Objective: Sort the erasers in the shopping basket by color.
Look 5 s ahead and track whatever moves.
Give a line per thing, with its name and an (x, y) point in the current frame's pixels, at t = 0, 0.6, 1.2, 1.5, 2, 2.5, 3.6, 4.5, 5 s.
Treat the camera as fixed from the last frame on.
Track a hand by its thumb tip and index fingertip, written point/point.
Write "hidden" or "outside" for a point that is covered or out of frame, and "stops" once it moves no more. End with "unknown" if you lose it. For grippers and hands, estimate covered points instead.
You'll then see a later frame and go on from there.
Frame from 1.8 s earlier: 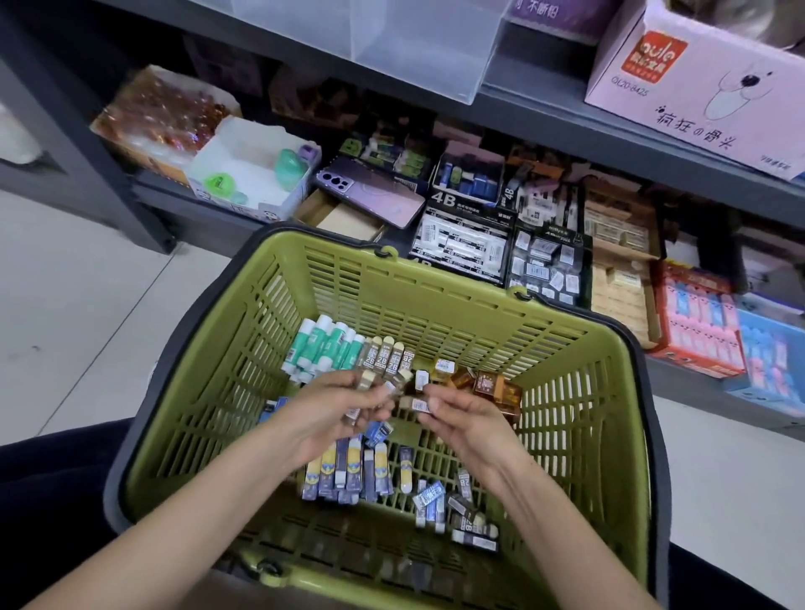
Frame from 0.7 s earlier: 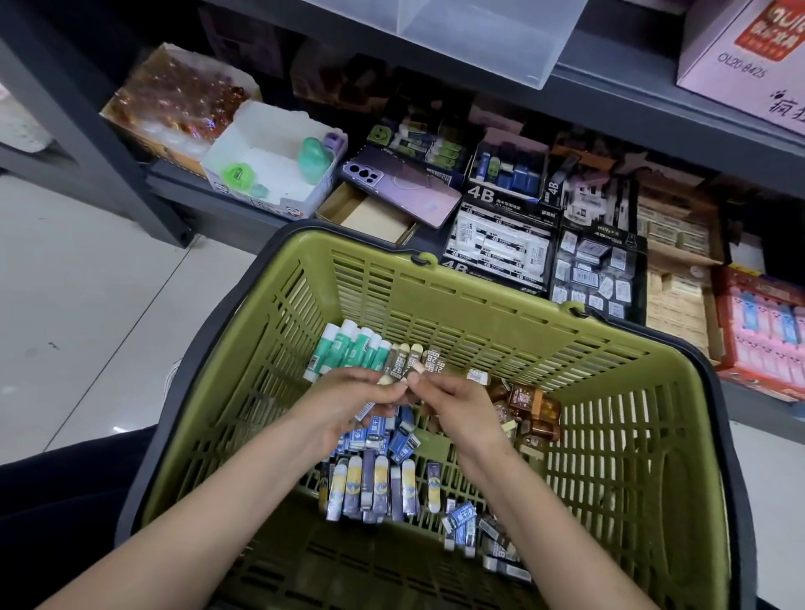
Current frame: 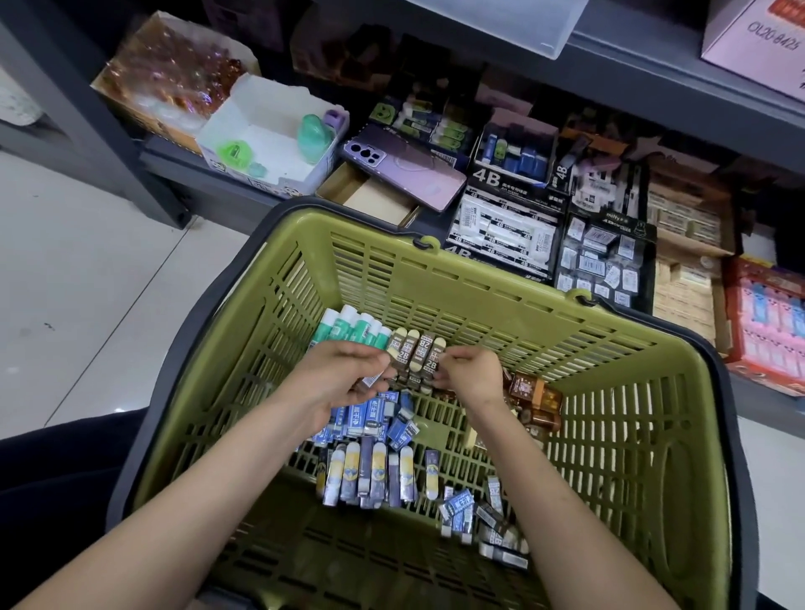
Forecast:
brown-sleeved stick eraser: (375, 375) (445, 395) (432, 357) (433, 359) (433, 359) (433, 359) (433, 359) hidden hidden
brown-sleeved stick eraser: (380, 371) (394, 349) (406, 342) stops
brown-sleeved stick eraser: (494, 492) (494, 492) (494, 492) (494, 492) (497, 498) (493, 484) (389, 408) (360, 370) (417, 367)
left hand: (386, 364)/(388, 359) (403, 379)/(402, 352) (300, 313)/(294, 265) (300, 314)/(296, 269) (403, 393)/(418, 375) (448, 422)/(456, 421) (397, 380)/(401, 362) (364, 343)/(365, 326) (380, 344)/(377, 332)
right hand: (442, 356)/(440, 355) (452, 388)/(448, 390) (436, 343)/(444, 333) (468, 362)/(471, 359) (478, 532)/(480, 490) (486, 493)/(485, 470) (464, 506)/(483, 511) (433, 344)/(427, 351) (411, 377)/(404, 380)

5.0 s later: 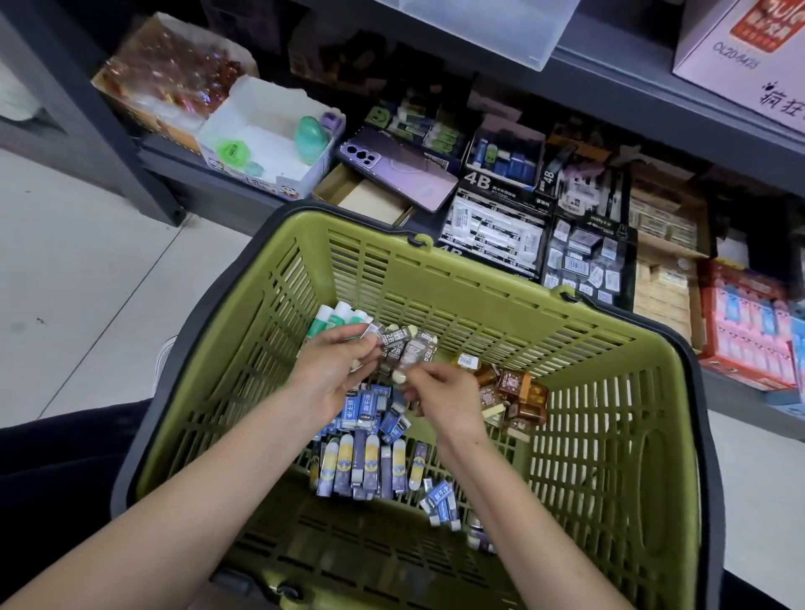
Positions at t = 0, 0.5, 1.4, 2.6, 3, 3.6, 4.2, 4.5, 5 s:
brown-sleeved stick eraser: (410, 360) (432, 353) (430, 351) (430, 351) (430, 351) (430, 351) hidden hidden hidden
purple and yellow stick eraser: hidden hidden hidden (454, 418) (444, 409) (440, 465) (411, 483) stops
purple and yellow stick eraser: hidden hidden hidden (447, 458) (431, 452) (364, 393) (373, 393) (387, 390) (358, 360)
blue eraser: hidden hidden hidden (493, 412) (445, 405) (374, 394) (388, 404) (394, 404) (418, 414)
left hand: (374, 338)/(372, 327) (405, 329)/(397, 334) (403, 335)/(388, 319) (434, 405)/(443, 409) (440, 413)/(451, 416) (384, 385)/(372, 367) (390, 403)/(377, 374) (397, 394)/(396, 377) (365, 355)/(366, 343)
right hand: (404, 370)/(397, 373) (424, 351)/(426, 364) (446, 374)/(447, 378) (444, 406)/(447, 390) (445, 393)/(440, 379) (442, 452)/(443, 438) (423, 436)/(414, 428) (404, 395)/(404, 388) (430, 403)/(419, 392)

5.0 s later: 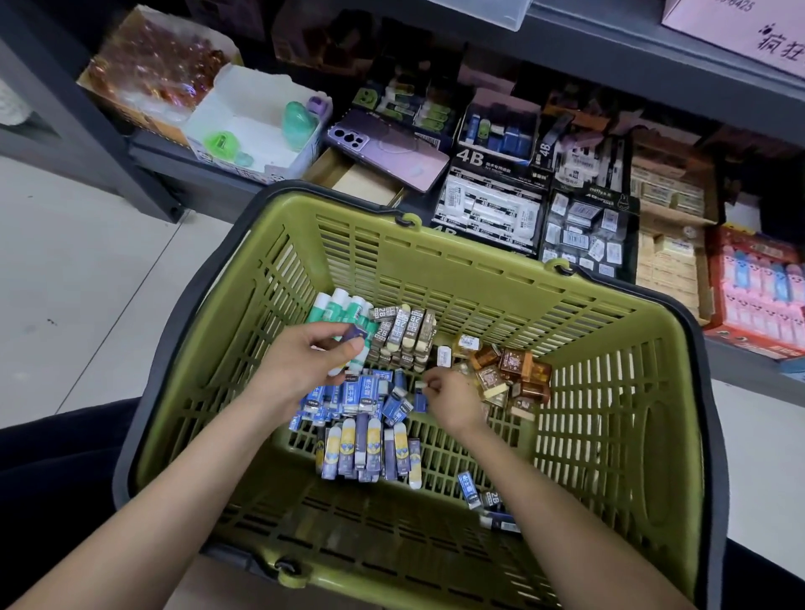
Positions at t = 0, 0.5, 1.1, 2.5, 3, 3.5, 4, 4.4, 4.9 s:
purple and yellow stick eraser: (348, 342) (402, 374) (433, 460) (415, 463) stops
blue eraser: (469, 489) (469, 489) (469, 489) (469, 489) (469, 489) (469, 489) (462, 453) (422, 401) (417, 396)
brown-sleeved stick eraser: (492, 499) (492, 499) (492, 499) (487, 510) (445, 423) (400, 403) (384, 369) (340, 335) (369, 344)
purple and yellow stick eraser: (501, 523) (501, 523) (501, 523) (499, 528) (453, 453) (406, 420) (359, 388) (308, 353) (326, 358)
left hand: (360, 339)/(361, 327) (398, 391)/(401, 367) (356, 359)/(361, 347) (404, 391)/(411, 387) (443, 387)/(439, 384) (421, 394)/(426, 371) (394, 361)/(395, 343) (341, 335)/(340, 317) (368, 354)/(364, 333)
right hand: (432, 386)/(421, 376) (408, 384)/(404, 370) (439, 449)/(433, 433) (477, 524)/(479, 490) (437, 425)/(429, 427) (474, 475)/(468, 460) (460, 446)/(462, 440) (422, 398)/(429, 403) (410, 350)/(403, 350)

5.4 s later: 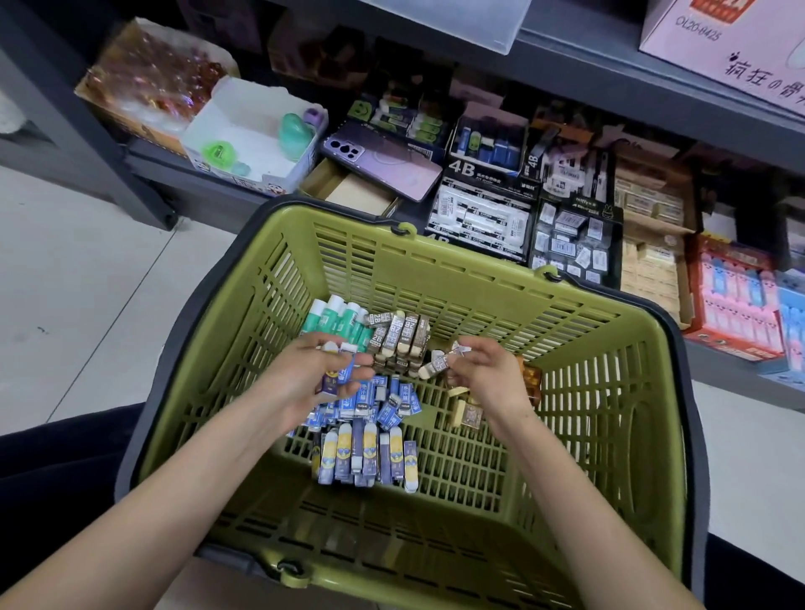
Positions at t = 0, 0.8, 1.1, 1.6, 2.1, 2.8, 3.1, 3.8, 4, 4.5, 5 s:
brown-sleeved stick eraser: (439, 363) (421, 335) (421, 336) (421, 336) (421, 336) (421, 336) (421, 336) (421, 336) (421, 336) (421, 336) hidden
purple and yellow stick eraser: (330, 367) (334, 357) (349, 378) (349, 396) (382, 413) (424, 471) (424, 471) (424, 471) (424, 471) (424, 471) hidden
blue eraser: (346, 366) (365, 347) (401, 359) (418, 398) (417, 398) (417, 399) (417, 399) hidden hidden hidden hidden
amber square eraser: hidden hidden hidden hidden hidden hidden (504, 369) (499, 369) (503, 372) (540, 347) (727, 205)
amber square eraser: hidden hidden hidden hidden hidden hidden hidden (465, 370) (470, 376) (513, 358) (631, 310)
yellow square eraser: hidden hidden hidden hidden hidden hidden hidden hidden hidden (486, 390) (600, 324)
left hand: (347, 361)/(351, 342) (364, 344)/(362, 337) (376, 357)/(386, 355) (369, 380)/(370, 375) (390, 392)/(388, 381) (313, 339)/(319, 328) (288, 303)/(295, 286) (464, 375)/(465, 355) (474, 383)/(473, 357) (491, 368)/(505, 367) (686, 269)/(674, 269)
right hand: (448, 358)/(455, 343) (424, 314)/(417, 329) (411, 347)/(405, 351) (421, 393)/(425, 385) (397, 406)/(398, 393) (432, 429)/(432, 430) (430, 351)/(455, 340) (485, 375)/(495, 363) (495, 380)/(507, 366) (541, 345)/(537, 343) (713, 219)/(677, 200)

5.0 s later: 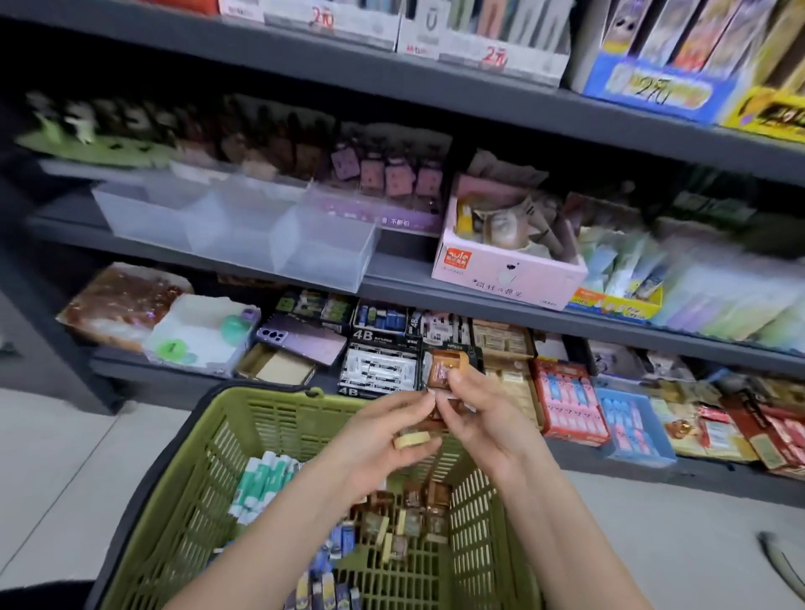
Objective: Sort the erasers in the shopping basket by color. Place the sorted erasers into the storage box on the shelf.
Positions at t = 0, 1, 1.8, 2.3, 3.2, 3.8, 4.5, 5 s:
clear plastic storage box: (239, 226) (269, 249) (306, 243) stops
amber square eraser: (444, 370) (361, 231) (388, 201) (216, 180) (209, 206) (206, 208) stops
amber square eraser: (425, 428) (113, 180) (149, 201) (147, 192) (138, 182) (150, 152) (211, 186) (207, 203)
yellow square eraser: (411, 439) hidden hidden (128, 224) (121, 215) (124, 194) (122, 199) (129, 183)
left hand: (439, 402)/(446, 400) (103, 159)/(114, 177) (139, 179)/(155, 196) (135, 168)/(157, 195) (123, 159)/(145, 183) (130, 142)/(150, 154) (130, 180)/(143, 181) (126, 166)/(136, 167)
right hand: (445, 376)/(439, 364) (361, 233)/(370, 226) (383, 205)/(399, 197) (219, 174)/(229, 169) (217, 188)/(229, 213) (156, 167)/(166, 181) (221, 180)/(214, 172) (227, 191)/(214, 193)

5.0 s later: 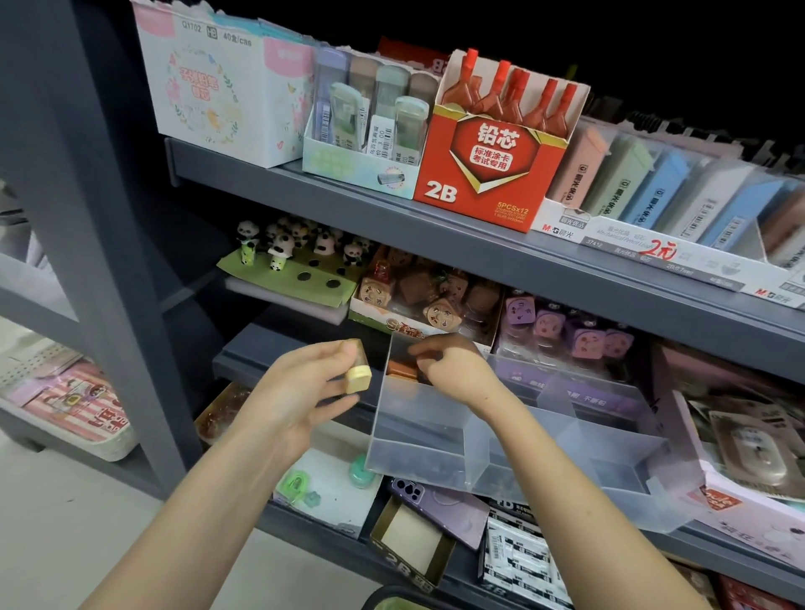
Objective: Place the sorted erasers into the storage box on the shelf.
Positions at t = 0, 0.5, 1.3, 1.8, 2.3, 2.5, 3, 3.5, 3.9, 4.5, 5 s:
yellow square eraser: (356, 370) (402, 347) (418, 352) (407, 355) stops
left hand: (356, 348)/(361, 346) (379, 342)/(383, 352) (384, 388)/(391, 360) (383, 385)/(389, 355) (384, 383)/(390, 355) (379, 400)/(374, 369) outside outside outside outside outside
right hand: (424, 355)/(404, 350) (398, 353)/(401, 342) (421, 360)/(419, 345) (419, 353)/(410, 347) (428, 357)/(425, 348) (491, 412)/(488, 395) outside outside outside outside outside

